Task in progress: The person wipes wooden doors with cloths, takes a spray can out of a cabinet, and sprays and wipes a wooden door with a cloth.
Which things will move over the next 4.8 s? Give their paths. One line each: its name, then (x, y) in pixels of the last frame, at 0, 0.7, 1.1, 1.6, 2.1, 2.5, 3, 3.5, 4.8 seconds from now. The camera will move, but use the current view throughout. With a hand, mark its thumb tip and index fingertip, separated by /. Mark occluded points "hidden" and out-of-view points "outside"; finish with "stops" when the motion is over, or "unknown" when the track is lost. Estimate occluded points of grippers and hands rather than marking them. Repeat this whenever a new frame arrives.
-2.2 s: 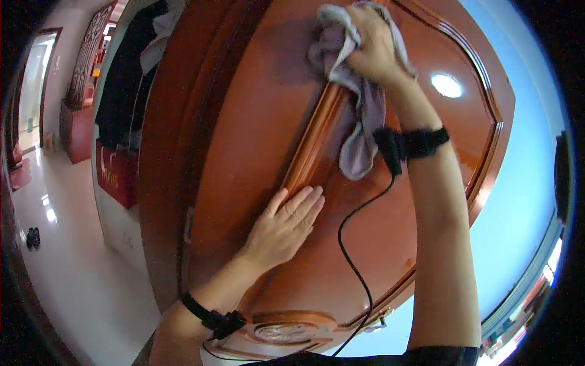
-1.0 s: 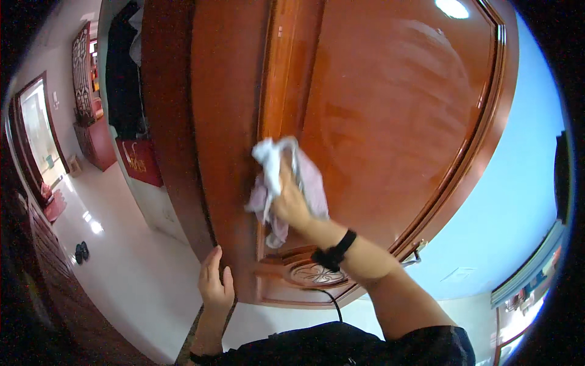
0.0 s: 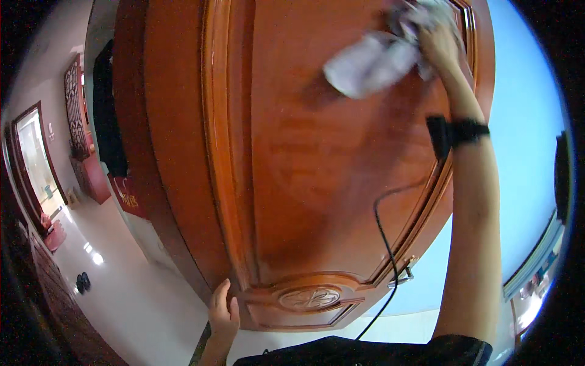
pale purple cloth: (393, 50) (371, 269) (340, 252) (331, 250) (329, 250) (319, 250) (312, 251) (311, 249) (331, 231)
left hand: (234, 296)/(228, 281) (251, 192)/(251, 168) (264, 174)/(254, 138) (264, 169)/(260, 136) (262, 168)/(267, 142) (318, 106)/(304, 61) (331, 103)/(320, 65) (330, 103)/(326, 71) (323, 99)/(333, 69)
right hand: (422, 25)/(418, 19) (381, 254)/(380, 251) (333, 244)/(341, 231) (317, 247)/(324, 232) (309, 253)/(314, 236) (303, 253)/(306, 237) (296, 255)/(296, 240) (295, 256)/(294, 238) (325, 232)/(322, 220)

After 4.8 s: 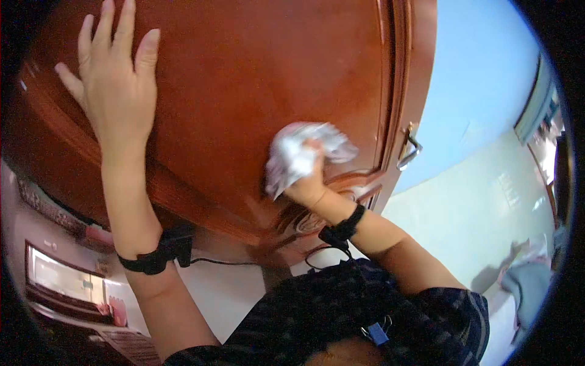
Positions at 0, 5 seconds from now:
pale purple cloth: (303, 154) (263, 238)
right hand: (298, 159)/(286, 148) (261, 251)/(252, 250)

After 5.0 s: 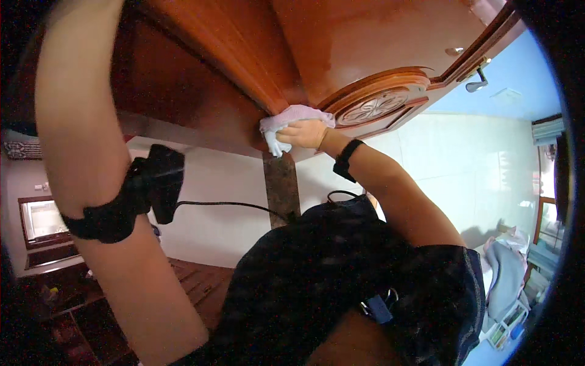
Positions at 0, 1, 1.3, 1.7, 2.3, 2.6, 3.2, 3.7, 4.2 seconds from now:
pale purple cloth: (292, 122) (426, 89) (480, 43) hidden (466, 18) (375, 69) (321, 139) (228, 169) (170, 147)
right hand: (288, 138)/(277, 136) (421, 89)/(430, 77) (471, 38)/(482, 26) unknown

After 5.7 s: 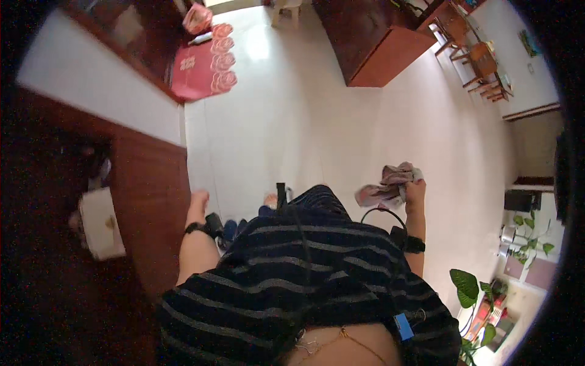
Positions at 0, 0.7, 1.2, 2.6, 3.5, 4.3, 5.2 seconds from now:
pale purple cloth: (391, 186) (399, 17) (396, 31) (402, 18) (404, 20) (399, 36) (341, 56)
green spray can: hidden hidden hidden (364, 67) (367, 68) outside outside
wooden cabinet door: (352, 48) (352, 48) (365, 37) (355, 58) (354, 50) stops
left hand: (214, 185)/(214, 185) (259, 75)/(258, 77) (353, 39)/(355, 40) (339, 80)/(337, 82) (370, 75)/(365, 77) outside outside
right hand: (407, 186)/(407, 178) (403, 17)/(409, 16) (402, 27)/(411, 27) (397, 13)/(409, 15) (404, 19)/(415, 21) (402, 33)/(413, 34) (351, 52)/(358, 54)

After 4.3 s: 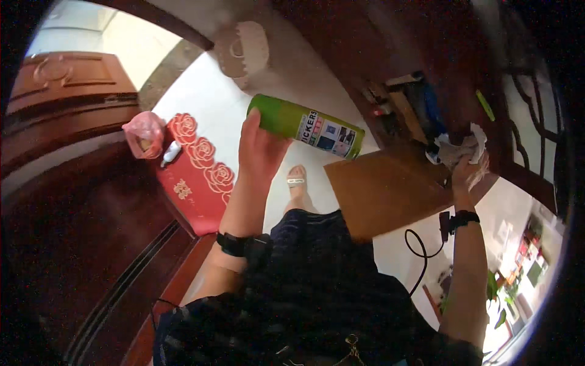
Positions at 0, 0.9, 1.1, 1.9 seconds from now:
pale purple cloth: (460, 149) (374, 231) (337, 306) (162, 149)
green spray can: (313, 128) (274, 182) (276, 176) (180, 68)
green spray can cap: (262, 109) (236, 127) (276, 119) (205, 67)
left hand: (257, 112)/(276, 100) (203, 113)/(241, 107) (250, 90)/(280, 109) (210, 54)/(205, 78)
right hand: (468, 149)/(483, 145) (387, 227)/(397, 218) (333, 293)/(338, 293) (153, 162)/(159, 161)

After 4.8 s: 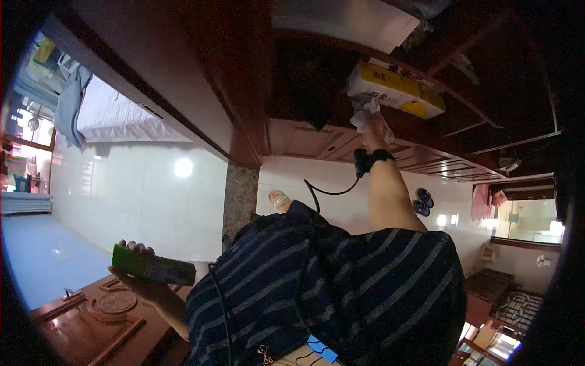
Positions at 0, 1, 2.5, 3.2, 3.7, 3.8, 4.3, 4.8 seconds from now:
green spray can: (159, 267) (51, 78) (39, 92) (39, 86) (29, 97) (27, 100) hidden hidden
green spray can cap: (125, 259) (48, 77) (27, 106) (44, 87) (38, 91) (36, 96) (32, 99) (40, 98)
small white cloth: hidden hidden hidden (38, 89) (34, 98) (32, 102) (29, 103) (36, 103)
left hand: (108, 260)/(121, 233) (43, 80)/(51, 73) (25, 106)/(25, 109) (42, 87)/(40, 96) (34, 94)/(34, 99) (32, 98)/(31, 106) (29, 101)/(26, 107) (35, 103)/(34, 108)
right hand: (372, 110)/(377, 112) (56, 76)/(57, 74) (38, 92)/(37, 98) (35, 81)/(34, 94) (26, 91)/(22, 102) unknown

